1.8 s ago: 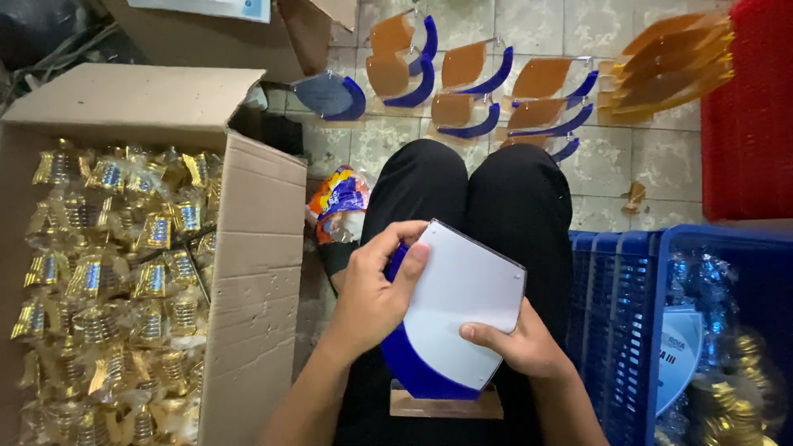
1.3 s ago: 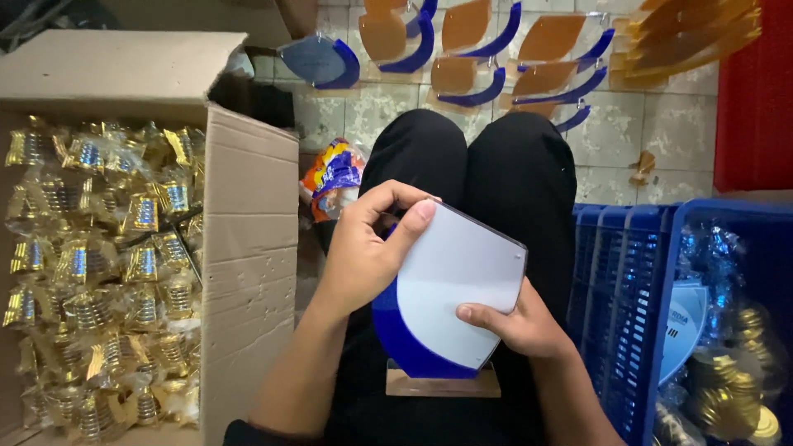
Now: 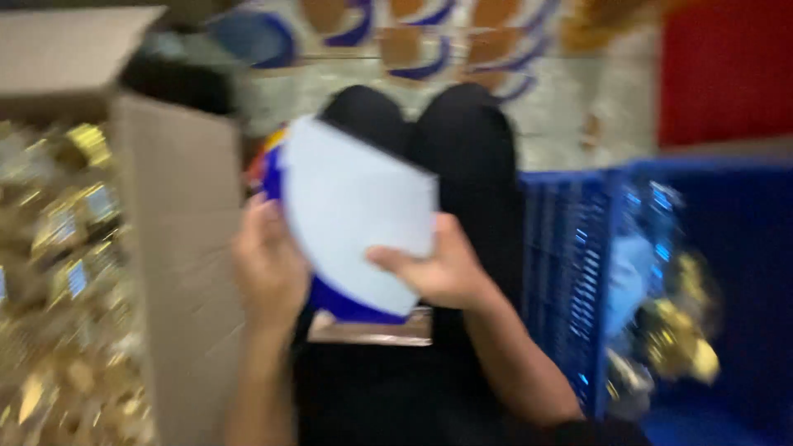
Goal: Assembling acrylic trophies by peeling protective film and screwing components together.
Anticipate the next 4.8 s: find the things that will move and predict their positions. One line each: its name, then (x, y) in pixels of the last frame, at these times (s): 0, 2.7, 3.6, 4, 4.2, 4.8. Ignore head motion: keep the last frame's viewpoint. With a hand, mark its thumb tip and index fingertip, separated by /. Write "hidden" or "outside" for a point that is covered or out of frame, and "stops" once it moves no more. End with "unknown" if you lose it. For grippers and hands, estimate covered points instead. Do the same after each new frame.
white and blue acrylic trophy: (357, 233) (403, 257) (411, 261) (423, 288) (411, 299) (408, 298)
left hand: (276, 212)/(296, 214) (361, 283)/(360, 263) (384, 264)/(385, 275) (399, 253)/(385, 251) (395, 252)/(378, 260) (395, 251)/(387, 263)
right hand: (368, 252)/(386, 250) (368, 126)/(363, 131) (449, 225)/(461, 215) (449, 219)/(460, 210) (440, 215)/(453, 204) (445, 215)/(444, 203)

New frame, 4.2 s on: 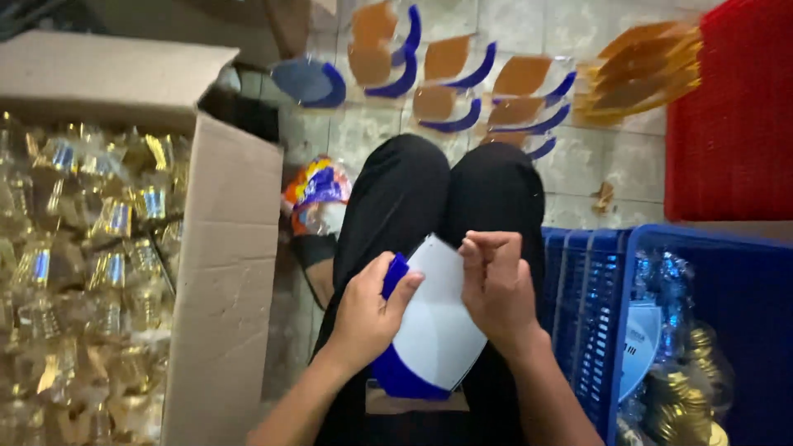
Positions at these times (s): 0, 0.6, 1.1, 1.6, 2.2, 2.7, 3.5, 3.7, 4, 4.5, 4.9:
left hand: (418, 278)/(400, 284) (419, 277)/(409, 288) (399, 273)/(409, 248) (392, 245)/(409, 262) (405, 273)/(397, 267) (416, 353)/(396, 373) (418, 369)/(404, 373) (416, 367)/(398, 375) (415, 367)/(392, 381) (417, 365)/(392, 379) (419, 283)/(410, 266)
right hand: (463, 250)/(476, 241) (468, 250)/(468, 239) (473, 249)/(472, 238) (476, 247)/(472, 238) (463, 249)/(460, 238) (476, 248)/(489, 242) (448, 237)/(463, 232) (415, 230)/(429, 222) (423, 226)/(432, 221) (430, 236)/(446, 230) (440, 236)/(437, 224)

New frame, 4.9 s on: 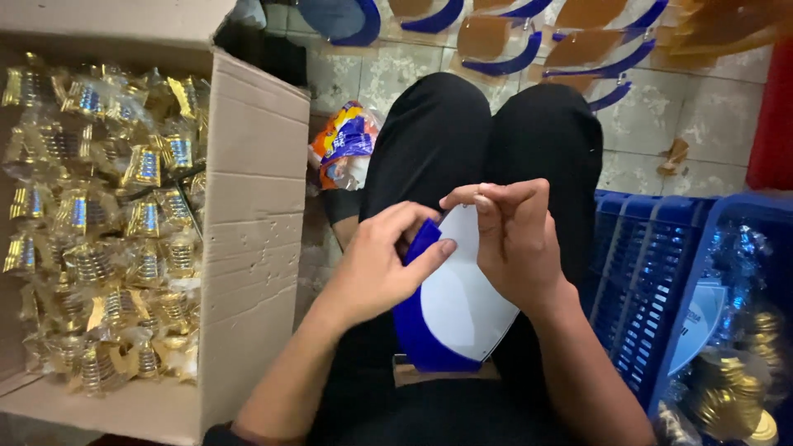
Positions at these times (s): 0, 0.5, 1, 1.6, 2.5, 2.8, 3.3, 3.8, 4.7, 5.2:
white and blue acrylic trophy: (454, 297) (469, 293) (461, 284) (462, 285) (470, 292) (460, 290) (360, 286) (440, 270) (488, 294) (488, 292)
blue-handled screwdriver: hidden hidden hidden hidden hidden (458, 135) (469, 156) (511, 95) (617, 229) (611, 223)
small silver screw: hidden hidden (476, 202) (471, 197) (479, 209) (448, 210) (286, 236) (421, 194) (509, 192) (507, 191)
left hand: (449, 250)/(439, 230) (469, 240)/(463, 229) (457, 231)/(452, 201) (462, 233)/(457, 201) (467, 248)/(468, 213) (437, 248)/(433, 212) (313, 269)/(292, 236) (416, 227)/(413, 198) (495, 227)/(492, 200) (494, 224)/(491, 198)
right hand: (476, 197)/(474, 184) (490, 191)/(488, 178) (484, 206)/(480, 201) (481, 206)/(480, 196) (482, 225)/(483, 202) (472, 215)/(463, 151) (470, 171)/(486, 165) (519, 138)/(510, 128) (641, 266)/(657, 223) (642, 264)/(655, 216)

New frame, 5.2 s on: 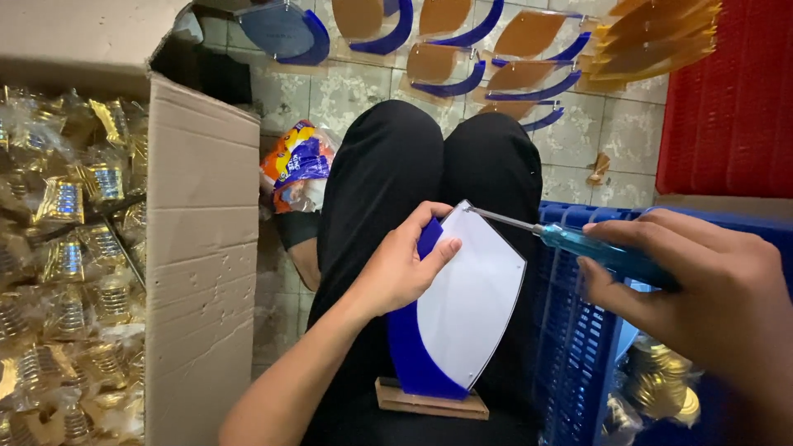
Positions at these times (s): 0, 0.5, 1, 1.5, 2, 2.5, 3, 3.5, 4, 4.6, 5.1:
white and blue acrylic trophy: (454, 310) (450, 307) (451, 306) (452, 304) (454, 301) (456, 286) (466, 281) (448, 315) (448, 312) (453, 313) (455, 311)
blue-handled screwdriver: (564, 239) (526, 219) (521, 212) (514, 204) (503, 199) (513, 197) (505, 221) (505, 203) (507, 212) (522, 203) (508, 199)
left hand: (455, 243)/(450, 215) (452, 241)/(448, 213) (449, 242)/(447, 214) (450, 241)/(447, 214) (447, 240)/(445, 213) (440, 247)/(440, 215) (451, 256)/(443, 231) (442, 254)/(443, 225) (447, 248)/(443, 224) (448, 246)/(446, 221) (449, 246)/(447, 218)
right hand: (592, 276)/(601, 231) (609, 257)/(553, 225) (576, 228)/(551, 182) (558, 237)/(543, 216) (590, 231)/(543, 209) (548, 236)/(546, 203) (535, 219)/(542, 222) (575, 213)/(542, 203) (529, 230)/(555, 222) (533, 196)/(573, 209) (583, 222)/(538, 195)

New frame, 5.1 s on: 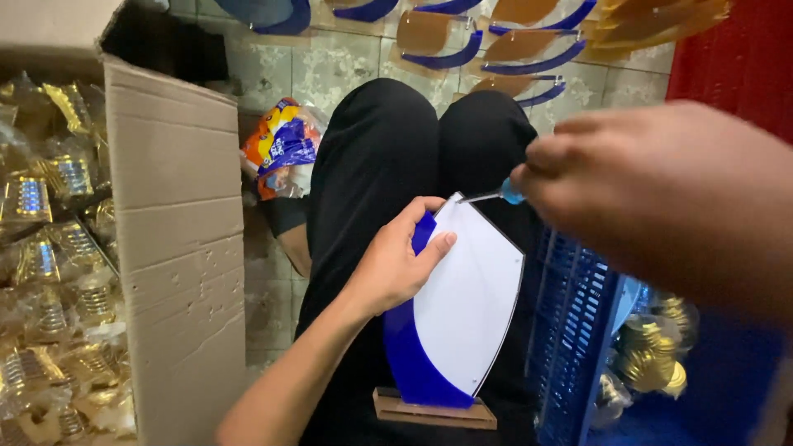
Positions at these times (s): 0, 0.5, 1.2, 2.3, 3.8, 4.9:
white and blue acrylic trophy: (452, 307) (449, 309) (449, 308) (452, 310) (449, 312) (458, 332)
blue-handled screwdriver: (511, 191) (521, 194) (530, 192) (507, 205) (525, 201) (525, 182)
small silver screw: (458, 202) (457, 202) (459, 206) (462, 203) (458, 208) (459, 226)
left hand: (446, 239)/(443, 208) (446, 241)/(443, 211) (445, 242)/(442, 210) (450, 241)/(446, 211) (446, 244)/(444, 214) (449, 275)/(445, 234)
right hand: (591, 216)/(543, 186) (582, 212)/(581, 197) (556, 195)/(565, 169) (594, 226)/(562, 212) (576, 220)/(556, 175) (482, 261)/(516, 241)

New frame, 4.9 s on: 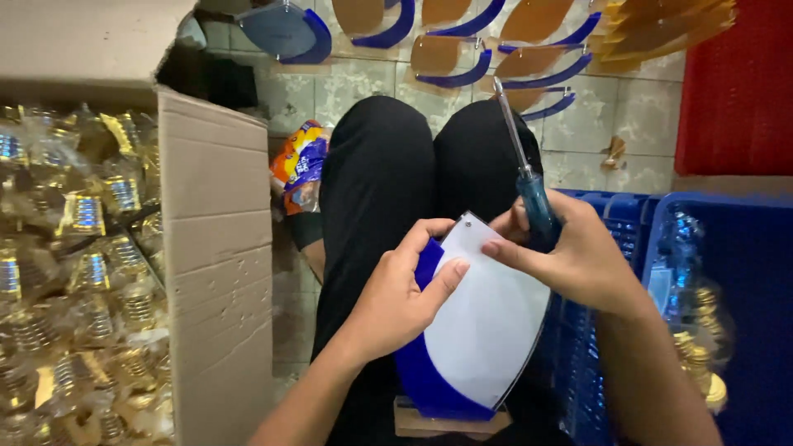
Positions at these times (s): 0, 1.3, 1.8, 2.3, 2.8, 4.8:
white and blue acrylic trophy: (471, 322) (250, 194) (288, 180) (301, 175) (174, 171) (183, 125)
blue-handled screwdriver: (528, 181) (466, 202) (511, 211) (513, 203) (479, 158) (355, 101)
small silver screw: (468, 224) (32, 57) (124, 69) (162, 80) hidden hidden
left hand: (460, 267)/(456, 232) (306, 276)/(310, 302) (304, 255)/(327, 282) (363, 274)/(328, 221) (318, 254)/(252, 198) (294, 189)/(287, 150)
right hand: (492, 256)/(523, 236) (444, 226)/(441, 224) (427, 288)/(465, 243) (429, 262)/(467, 240) (469, 156)/(445, 185) (407, 142)/(410, 144)

